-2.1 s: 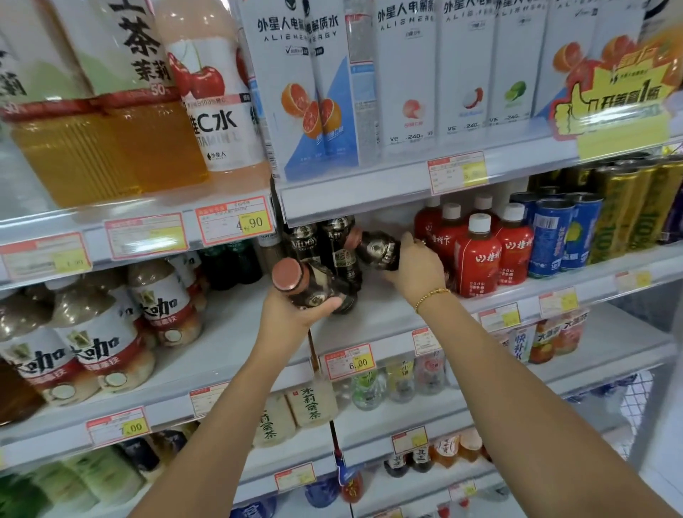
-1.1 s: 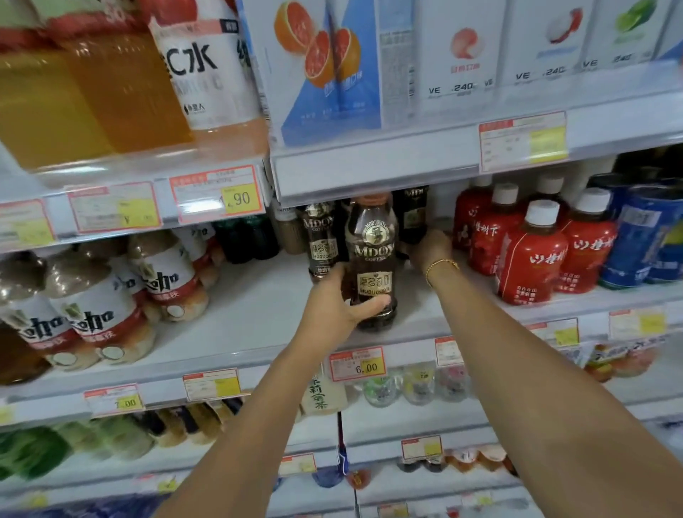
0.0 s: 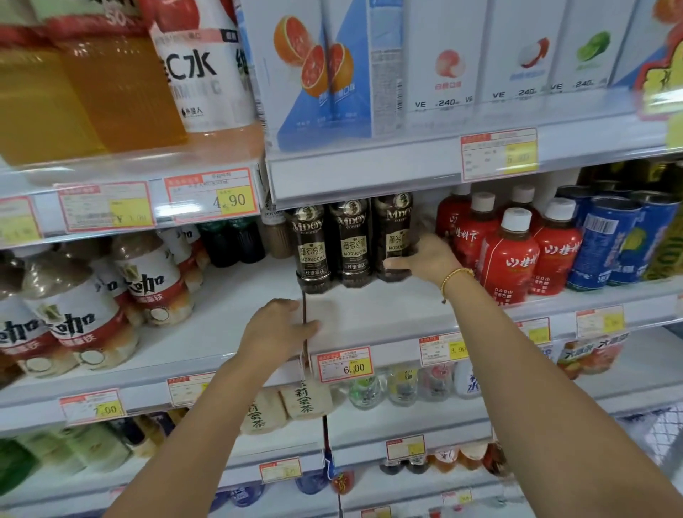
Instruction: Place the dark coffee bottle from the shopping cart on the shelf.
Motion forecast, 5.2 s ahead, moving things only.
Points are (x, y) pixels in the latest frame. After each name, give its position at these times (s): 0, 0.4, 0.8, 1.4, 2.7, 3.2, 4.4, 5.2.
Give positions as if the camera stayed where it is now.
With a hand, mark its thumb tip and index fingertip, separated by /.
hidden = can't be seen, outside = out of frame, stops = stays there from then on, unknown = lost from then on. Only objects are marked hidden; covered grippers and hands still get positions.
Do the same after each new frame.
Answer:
dark coffee bottle with brown cap: (393, 237) (387, 230) (384, 224) (368, 230) (368, 230) (368, 230) (368, 230) hidden
dark coffee bottle with brown cap: hidden hidden hidden hidden outside outside (420, 261) (401, 252)
dark coffee bottle with brown cap: hidden hidden hidden hidden outside outside (312, 276) (320, 275)
left hand: (319, 316)/(298, 298) (319, 316)/(298, 297) (322, 317)/(297, 297) (279, 342)/(275, 366) outside outside (307, 269)/(294, 238) (332, 267)/(314, 239)
right hand: (381, 270)/(395, 246) (378, 256)/(387, 238) (371, 242)/(381, 230) (365, 305)/(379, 326) outside outside (432, 209)/(462, 203) (369, 252)/(407, 228)

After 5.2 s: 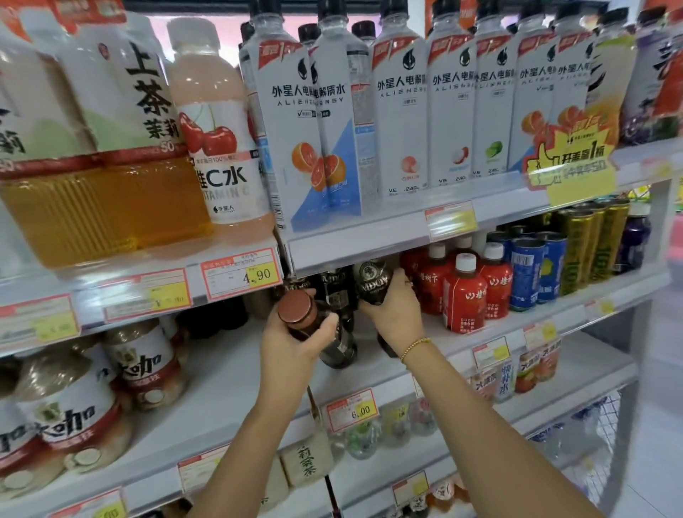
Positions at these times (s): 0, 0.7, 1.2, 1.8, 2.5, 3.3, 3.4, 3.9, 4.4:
dark coffee bottle with brown cap: (379, 299) (380, 291) (380, 290) (367, 290) stops
dark coffee bottle with brown cap: (319, 329) (319, 326) (327, 324) (317, 324) (308, 324) (369, 306) stops
left hand: (338, 320)/(317, 298) (340, 312)/(320, 299) (349, 346)/(320, 320) (331, 351)/(312, 328) (302, 356)/(309, 343) outside outside outside outside
right hand: (357, 303)/(384, 278) (363, 304)/(393, 287) (370, 309)/(389, 290) (378, 309)/(375, 290) (313, 358)/(317, 329) outside outside outside outside

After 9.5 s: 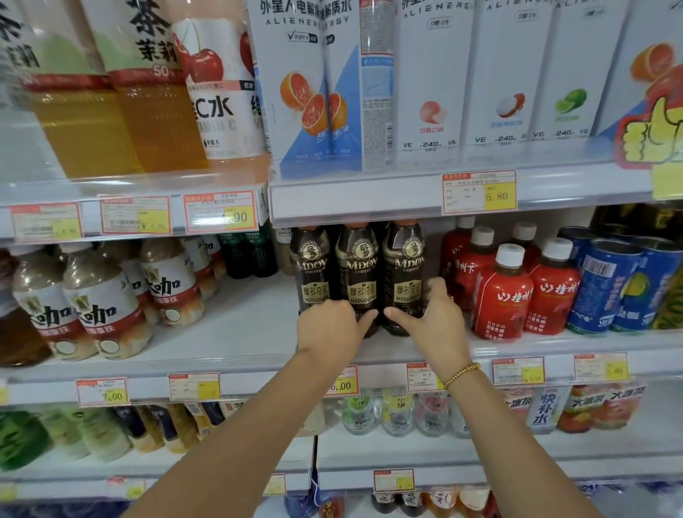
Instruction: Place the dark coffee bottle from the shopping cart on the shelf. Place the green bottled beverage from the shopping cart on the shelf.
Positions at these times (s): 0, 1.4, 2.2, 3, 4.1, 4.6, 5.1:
dark coffee bottle with brown cap: hidden outside outside outside (485, 295) (457, 296) (444, 276)
green-capped Starbucks bottle: hidden outside outside outside (316, 313) (331, 314) (328, 308)
left hand: (376, 304)/(342, 329) outside outside outside (303, 312)/(267, 319) (321, 305)/(284, 309) (320, 287)/(286, 291)
right hand: (385, 308)/(421, 284) outside outside outside (493, 273)/(507, 244) (451, 264)/(464, 233) (449, 235)/(464, 205)

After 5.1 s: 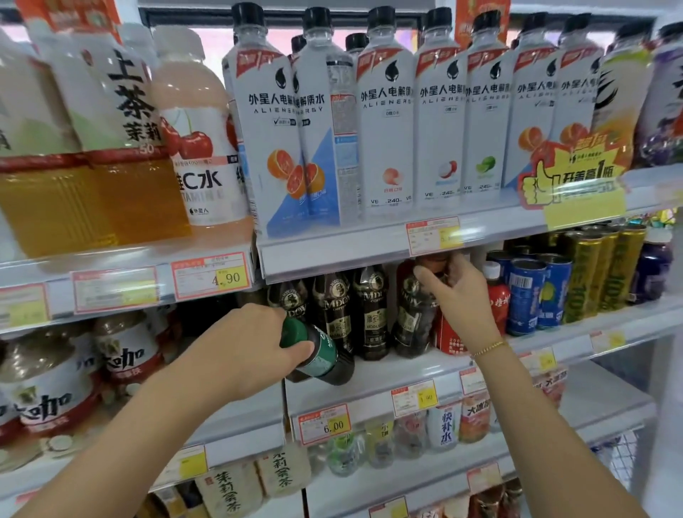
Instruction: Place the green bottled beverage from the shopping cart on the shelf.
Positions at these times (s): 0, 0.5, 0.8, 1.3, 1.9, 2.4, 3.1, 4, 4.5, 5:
green-capped Starbucks bottle: (317, 351) (315, 349) (314, 349) (313, 351) (312, 356) (294, 356) (225, 352) (203, 326) (191, 309) (181, 308)
left hand: (316, 333)/(283, 342) (318, 330)/(288, 333) (313, 331)/(286, 334) (313, 340)/(281, 343) (310, 347)/(280, 350) (294, 344)/(264, 340) (173, 435)/(182, 411) (156, 465)/(141, 438) (156, 459)/(143, 430) (148, 458)/(137, 430)
right hand: (414, 271)/(423, 246) (402, 268)/(417, 257) (393, 286)/(424, 264) (396, 331)/(430, 301) (406, 328)/(424, 304) (356, 343)/(368, 322) (198, 378)/(234, 331) (181, 365)/(208, 347) (177, 344)/(201, 338) (164, 352)/(187, 349)

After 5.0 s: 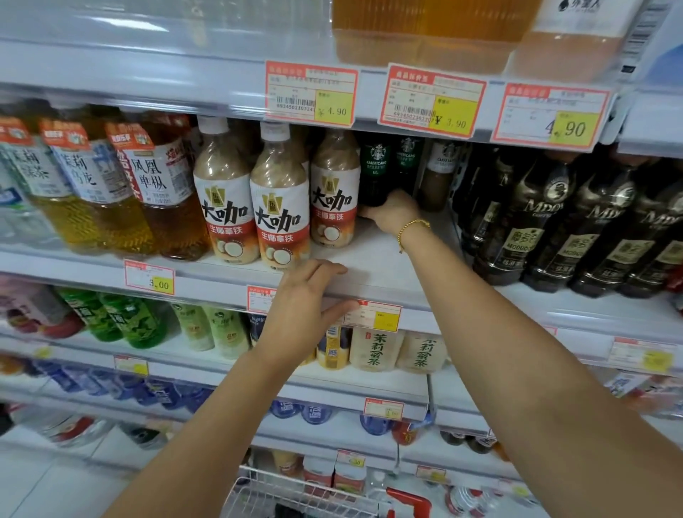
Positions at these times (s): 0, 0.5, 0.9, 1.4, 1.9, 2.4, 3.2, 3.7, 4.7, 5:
green-capped Starbucks bottle: (375, 169) hidden hidden hidden hidden hidden (412, 177) hidden hidden hidden
green-capped Starbucks bottle: hidden outside outside outside outside (228, 502) (363, 234) (385, 223) (376, 210) (375, 207)
green-capped Starbucks bottle: hidden outside outside outside outside (312, 507) (499, 237) (434, 229) (413, 179) (409, 176)
left hand: (354, 300)/(343, 271) (268, 486)/(254, 496) outside outside outside (235, 472)/(221, 475) (401, 258)/(389, 196) (416, 191)/(401, 173) (383, 249)/(355, 240) (383, 249)/(356, 243)
right hand: (354, 209)/(370, 214) (323, 467)/(333, 467) outside outside outside (313, 495)/(324, 464) (483, 267)/(501, 199) (422, 189)/(440, 165) (401, 205)/(410, 207) (398, 207)/(410, 206)

